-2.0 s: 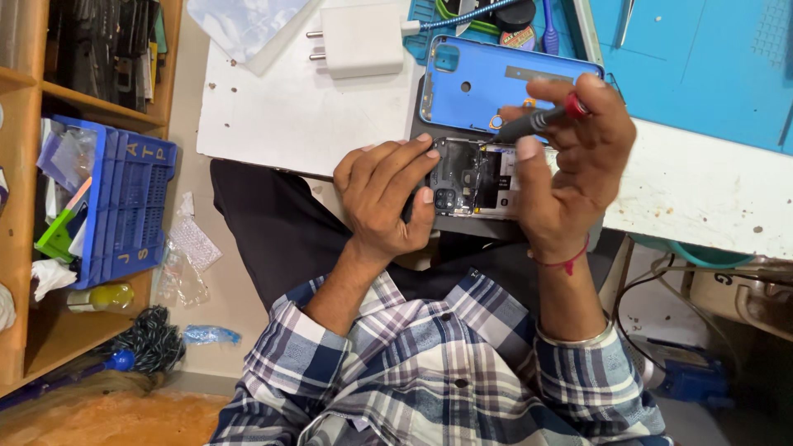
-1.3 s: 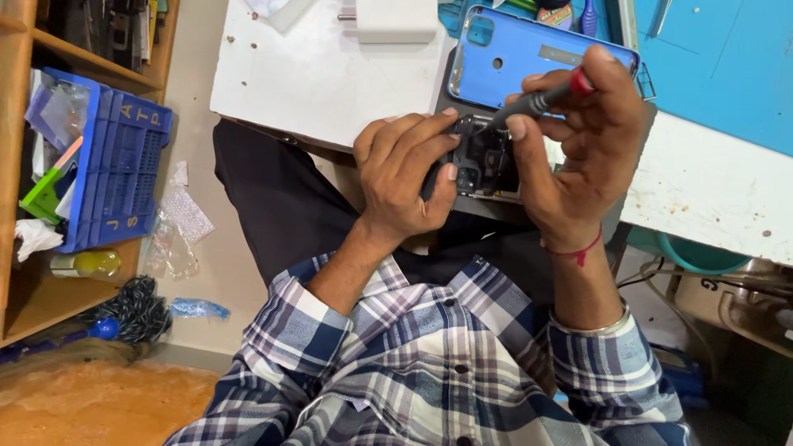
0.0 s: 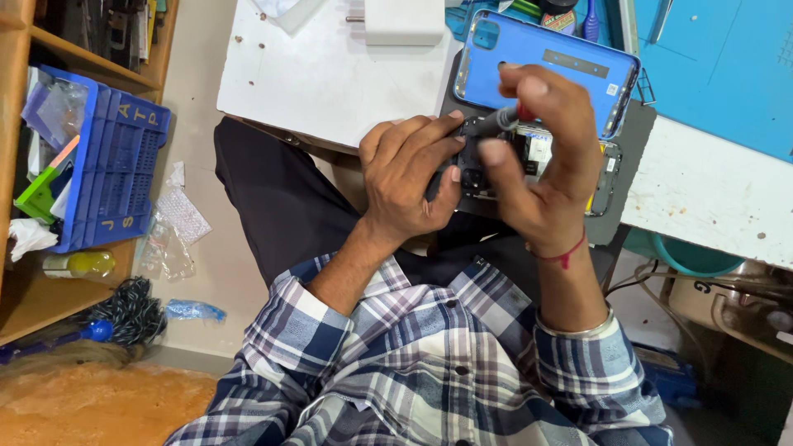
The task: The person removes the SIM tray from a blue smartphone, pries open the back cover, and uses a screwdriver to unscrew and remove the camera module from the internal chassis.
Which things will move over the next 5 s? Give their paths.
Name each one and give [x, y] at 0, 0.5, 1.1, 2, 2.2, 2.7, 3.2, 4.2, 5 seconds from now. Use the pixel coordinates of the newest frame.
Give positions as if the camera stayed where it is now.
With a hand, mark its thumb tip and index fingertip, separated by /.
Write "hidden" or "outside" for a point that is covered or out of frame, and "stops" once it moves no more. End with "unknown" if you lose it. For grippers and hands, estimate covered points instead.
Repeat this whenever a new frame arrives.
grey precision screwdriver with red cap: [499, 120] [504, 115] [514, 104] [527, 137] [519, 140] [502, 145] [497, 137] [478, 156] [495, 141]
right hand: [500, 133]/[534, 93] [498, 129]/[530, 87] [495, 130]/[548, 74] [503, 150]/[580, 107] [496, 155]/[571, 109] [480, 157]/[539, 118] [480, 149]/[517, 110] [467, 165]/[501, 134] [472, 161]/[522, 118]

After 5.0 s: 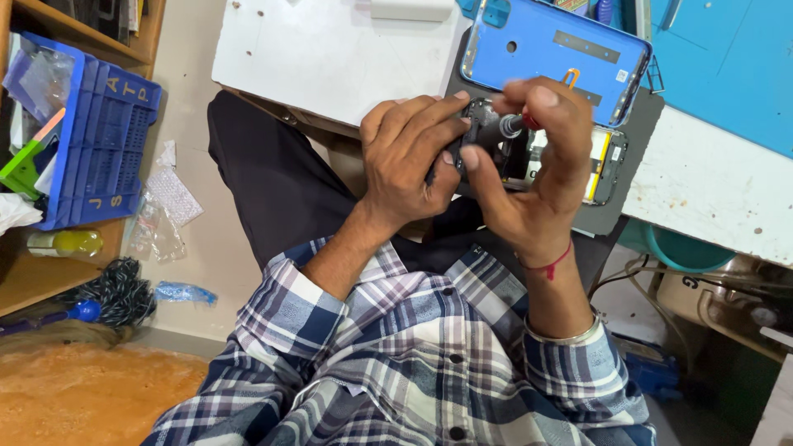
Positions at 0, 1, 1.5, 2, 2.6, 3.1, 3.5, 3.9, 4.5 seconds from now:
grey precision screwdriver with red cap: [507, 126] [542, 128] [520, 153] [487, 174] [493, 164] [491, 167] [496, 155] [495, 168] [497, 162]
right hand: [480, 147]/[538, 102] [512, 146]/[600, 98] [492, 169]/[571, 120] [466, 178]/[508, 156] [478, 178]/[518, 147] [480, 173]/[512, 141] [487, 173]/[521, 133] [475, 178]/[511, 140] [474, 177]/[523, 136]

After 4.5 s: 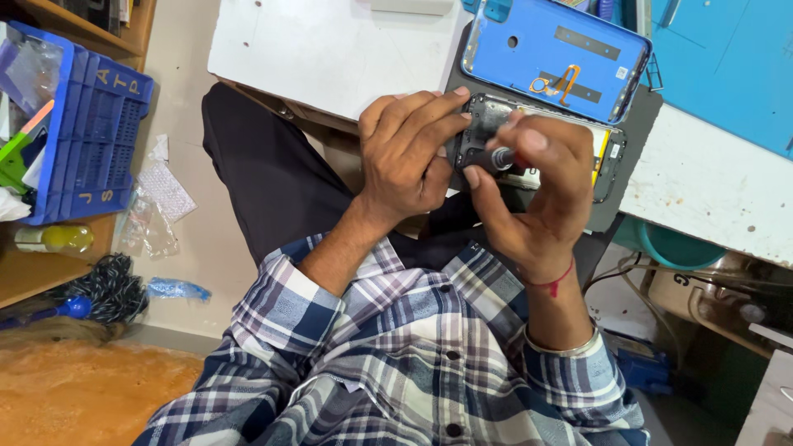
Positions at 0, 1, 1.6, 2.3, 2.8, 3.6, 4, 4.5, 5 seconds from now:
grey precision screwdriver with red cap: [499, 159] [562, 74] [550, 77] [523, 85] [527, 65] [528, 66] [538, 65] [565, 69] [555, 72]
left hand: [443, 146]/[460, 116] [439, 148]/[461, 123] [439, 148]/[460, 125] [438, 148]/[458, 124] [441, 147]/[460, 124] [441, 148]/[461, 124] [440, 143]/[448, 130] [442, 149]/[460, 127] [442, 149]/[461, 128]
right hand: [475, 174]/[527, 132] [530, 94]/[640, 42] [512, 98]/[614, 52] [523, 88]/[569, 40] [518, 87]/[562, 37] [507, 89]/[574, 28] [517, 93]/[593, 29] [540, 84]/[636, 36] [535, 85]/[624, 37]

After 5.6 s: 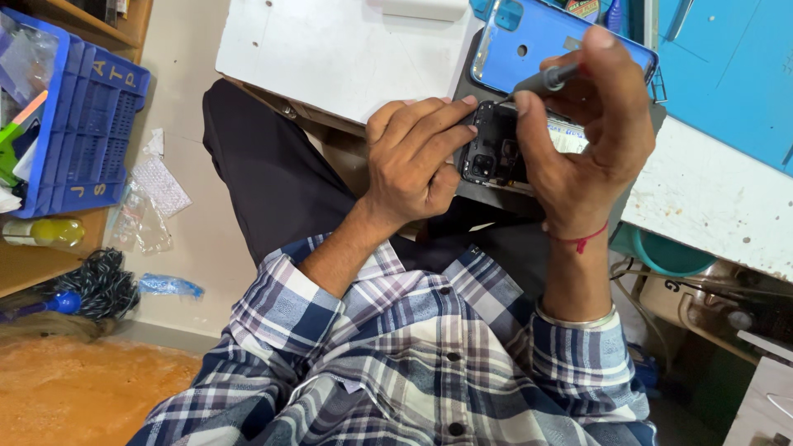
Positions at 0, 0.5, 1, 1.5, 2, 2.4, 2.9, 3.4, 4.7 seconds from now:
right hand: [520, 94]/[591, 49] [520, 91]/[577, 55] [534, 88]/[577, 45] [546, 86]/[591, 43] [529, 83]/[585, 38] [528, 88]/[589, 38] [524, 96]/[594, 44] [528, 96]/[611, 43] [533, 95]/[623, 45]

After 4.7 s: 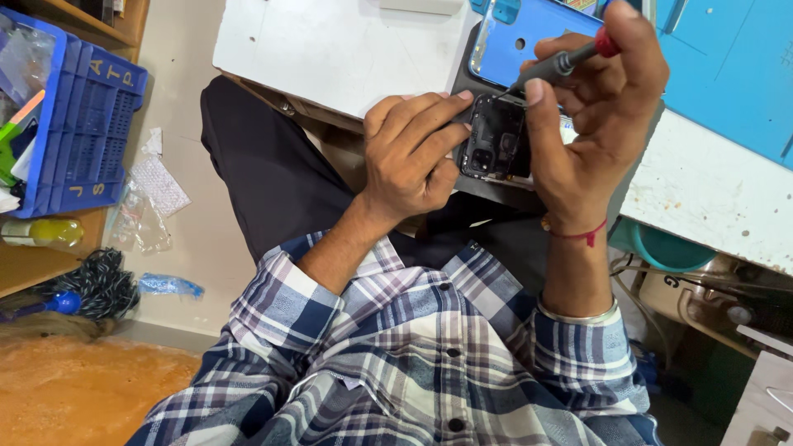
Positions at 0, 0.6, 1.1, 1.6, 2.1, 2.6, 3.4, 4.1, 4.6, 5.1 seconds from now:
grey precision screwdriver with red cap: [559, 64] [547, 90] [525, 93] [579, 85] [566, 152] [563, 166] [552, 178] [557, 165] [657, 117] [694, 58]
black camera and motherboard cover plate: [494, 139] [494, 139] [494, 139] [494, 139] [494, 139] [494, 139] [494, 139] [491, 136] [565, 80] [596, 24]
left hand: [447, 147]/[461, 131] [447, 147]/[462, 130] [446, 146]/[460, 129] [450, 143]/[462, 129] [461, 183]/[469, 111] [468, 184]/[487, 92] [471, 190]/[485, 94] [472, 184]/[486, 92] [545, 136]/[574, 23] [571, 79]/outside
right hand: [531, 88]/[620, 36] [523, 105]/[606, 56] [505, 110]/[560, 59] [561, 100]/[659, 50] [533, 159]/[556, 103] [524, 172]/[540, 142] [514, 171]/[534, 138] [522, 153]/[529, 153] [604, 105]/[617, 86] [640, 47]/[655, 33]

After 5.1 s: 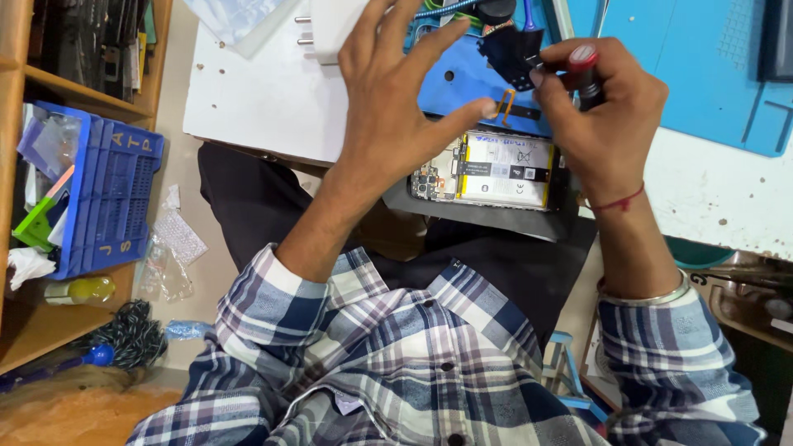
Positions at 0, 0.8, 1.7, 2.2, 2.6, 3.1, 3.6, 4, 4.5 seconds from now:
grey precision screwdriver with red cap: [587, 79] [544, 140] [556, 165] [595, 170] [610, 161] [500, 183] [458, 175] [472, 180] [461, 170]
black camera and motherboard cover plate: [512, 57] [522, 79] [513, 86] [524, 86] stops
left hand: [486, 112]/[462, 30] [475, 103]/[480, 76] [484, 109]/outside [501, 105]/[552, 3] [502, 101]/[535, 7] [427, 212]/[409, 167] [424, 217]/[401, 173] stops
right hand: [540, 76]/[548, 63] [535, 112]/[536, 106] [524, 141]/[587, 54] [558, 137]/[642, 64] [569, 133]/[633, 70] [478, 183]/[482, 171] [450, 179]/[438, 159] [471, 186]/[450, 160] [442, 175]/[439, 155]

